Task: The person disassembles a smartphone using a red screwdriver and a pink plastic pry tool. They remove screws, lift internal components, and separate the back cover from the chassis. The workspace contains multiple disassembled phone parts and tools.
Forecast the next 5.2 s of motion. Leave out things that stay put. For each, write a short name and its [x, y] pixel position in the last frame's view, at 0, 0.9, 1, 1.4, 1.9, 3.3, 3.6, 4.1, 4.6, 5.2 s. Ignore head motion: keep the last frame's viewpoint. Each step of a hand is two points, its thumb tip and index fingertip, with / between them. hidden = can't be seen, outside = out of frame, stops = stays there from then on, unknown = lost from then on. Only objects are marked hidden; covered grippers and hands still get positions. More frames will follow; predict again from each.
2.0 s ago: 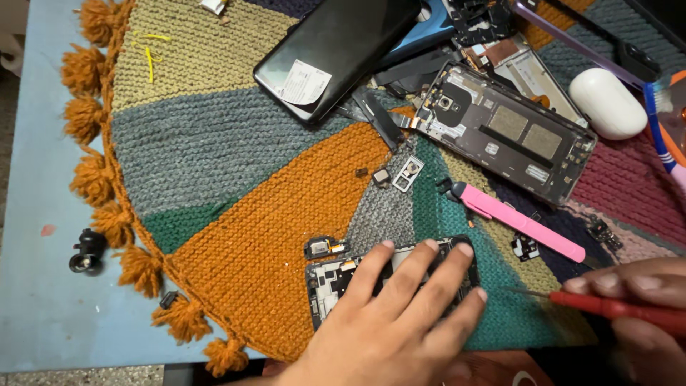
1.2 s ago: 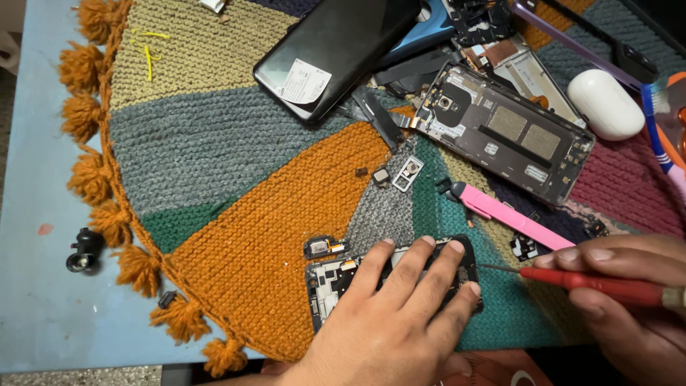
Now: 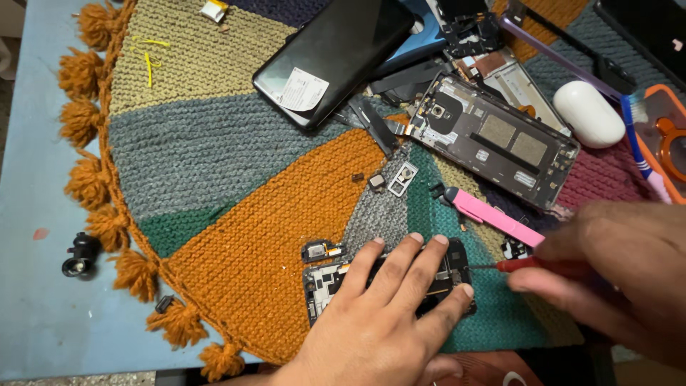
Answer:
red screwdriver: [552, 268] [520, 263] [520, 266] [513, 266] [519, 260] [543, 314] [550, 319] [552, 324] [549, 330] [550, 321]
left hand: [454, 370]/[465, 291] [454, 369]/[466, 292] [453, 369]/[464, 292] [451, 369]/[462, 292] [451, 369]/[462, 291] [443, 348]/[460, 269] [442, 345]/[452, 307] [442, 349]/[440, 324] [440, 347]/[433, 327] [441, 349]/[434, 324]
right hand: [535, 292]/[524, 271] [532, 289]/[540, 259] [532, 298]/[525, 266] [520, 294]/[510, 262] [521, 285]/[530, 256] [533, 326]/[567, 315] [539, 324]/[584, 332] [543, 329]/[552, 319] [544, 332]/[554, 328] [543, 327]/[583, 347]

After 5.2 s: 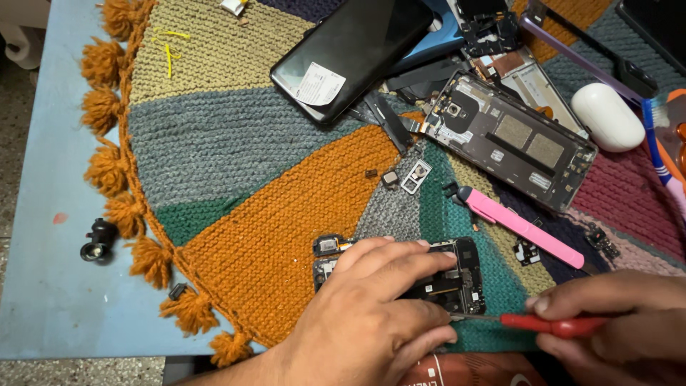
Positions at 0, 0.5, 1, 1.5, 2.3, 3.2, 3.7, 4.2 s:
red screwdriver: [557, 326] [582, 266] [561, 247] [547, 243] [510, 228] [488, 232] stops
left hand: [447, 348]/[440, 324] [445, 347]/[434, 327] [441, 347]/[431, 329] [444, 349]/[435, 330] [440, 348]/[431, 330] [431, 342]/[426, 327] [440, 353]/[418, 331] [443, 351]/[421, 330]
right hand: [550, 332]/[591, 353] [582, 276]/[611, 288] [554, 259]/[584, 247] [540, 260]/[563, 251] [496, 251]/[493, 213] [501, 270]/[502, 241] [489, 258]/[495, 226] [499, 264]/[500, 233]

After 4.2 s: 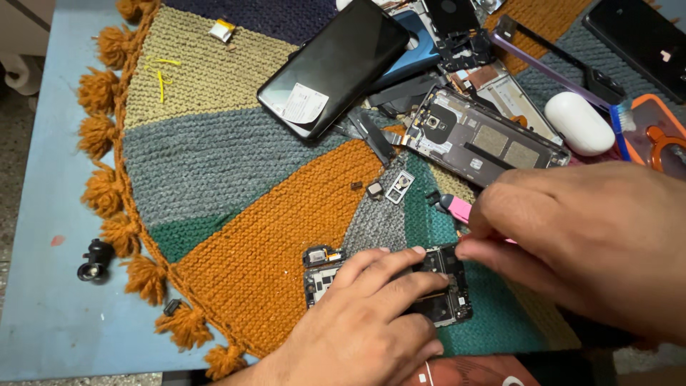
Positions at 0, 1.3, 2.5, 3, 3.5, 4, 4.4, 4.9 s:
red screwdriver: [472, 237] [483, 243] [527, 348] [528, 352] [550, 322] [543, 243] stops
left hand: [438, 357]/[416, 337] [439, 351]/[419, 333] [436, 349]/[420, 334] [437, 349]/[422, 332] [438, 351]/[434, 306] [454, 371]/[452, 281] stops
right hand: [488, 268]/[487, 237] [490, 276]/[499, 250] [523, 356]/[542, 347] [528, 350]/[543, 339] [537, 323]/[548, 305] [535, 264]/[548, 236] stops

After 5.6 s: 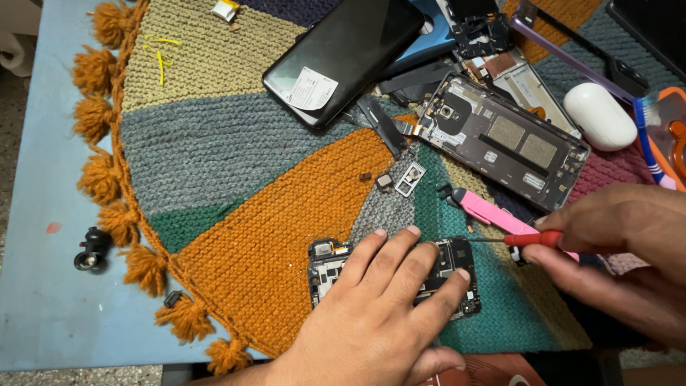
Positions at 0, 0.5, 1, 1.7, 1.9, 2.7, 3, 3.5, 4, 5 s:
red screwdriver: [548, 239] [531, 246] [499, 234] [513, 224] [500, 228] [487, 233] [494, 235] [510, 222] [480, 237] [489, 238]
left hand: [457, 370]/[459, 278] [454, 369]/[459, 279] [456, 366]/[459, 276] [453, 364]/[459, 277] [452, 365]/[457, 277] [452, 364]/[456, 276] [450, 363]/[456, 276] [445, 350]/[354, 216] [299, 367]/[260, 214] [273, 347]/[274, 191]
right hand: [543, 262]/[561, 230] [535, 269]/[548, 259] [508, 263]/[507, 231] [491, 252]/[502, 215] [494, 255]/[495, 221] [500, 259]/[505, 233] [500, 261]/[498, 237] [493, 255]/[488, 214] [500, 267]/[496, 239] [509, 264]/[497, 234]

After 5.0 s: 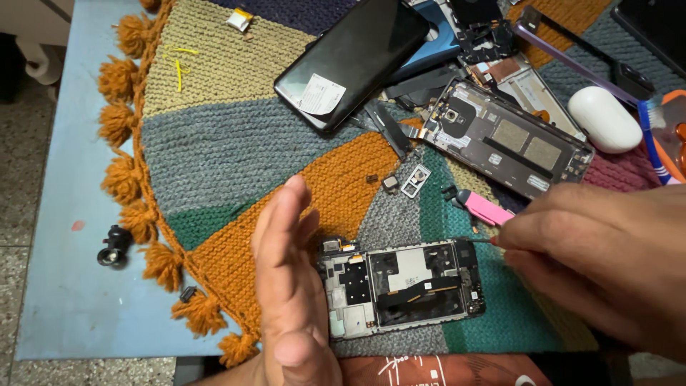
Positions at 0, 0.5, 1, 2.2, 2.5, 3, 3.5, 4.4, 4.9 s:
red screwdriver: [496, 240] [604, 255] [541, 193] [438, 220] [416, 218] [568, 253] [629, 290] [569, 333] [530, 357]
left hand: [284, 340]/[285, 193] [313, 261]/[306, 200] [328, 244]/[335, 216] [294, 212]/[290, 177] [294, 213]/[289, 178] [300, 220]/[292, 181] [303, 226]/[296, 183] stops
right hand: [516, 266]/[503, 236] [596, 223]/[598, 173] [532, 216]/[504, 170] [359, 325]/[346, 308] [346, 325]/[346, 307] [528, 262]/[529, 244] [580, 290]/[578, 274] [530, 324]/[530, 304] [490, 339]/[489, 317]

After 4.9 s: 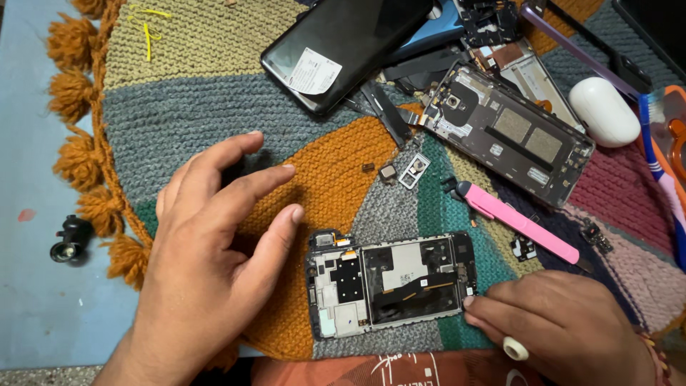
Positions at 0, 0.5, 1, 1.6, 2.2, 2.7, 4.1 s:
red screwdriver: [514, 347] [529, 351] [511, 343] [513, 336] [527, 350] [637, 325] [574, 314]
left hand: [293, 220]/[284, 170] [295, 219]/[286, 170] [296, 221]/[289, 174] [298, 223]/[290, 176] [298, 221]/[291, 174] [313, 240]/[312, 194] [316, 243]/[317, 198]
right hand: [476, 330]/[475, 308] [479, 328]/[482, 308] [474, 322]/[478, 304] [479, 316]/[491, 302] [490, 325]/[487, 306] [680, 318]/[655, 306] [640, 311]/[583, 304]

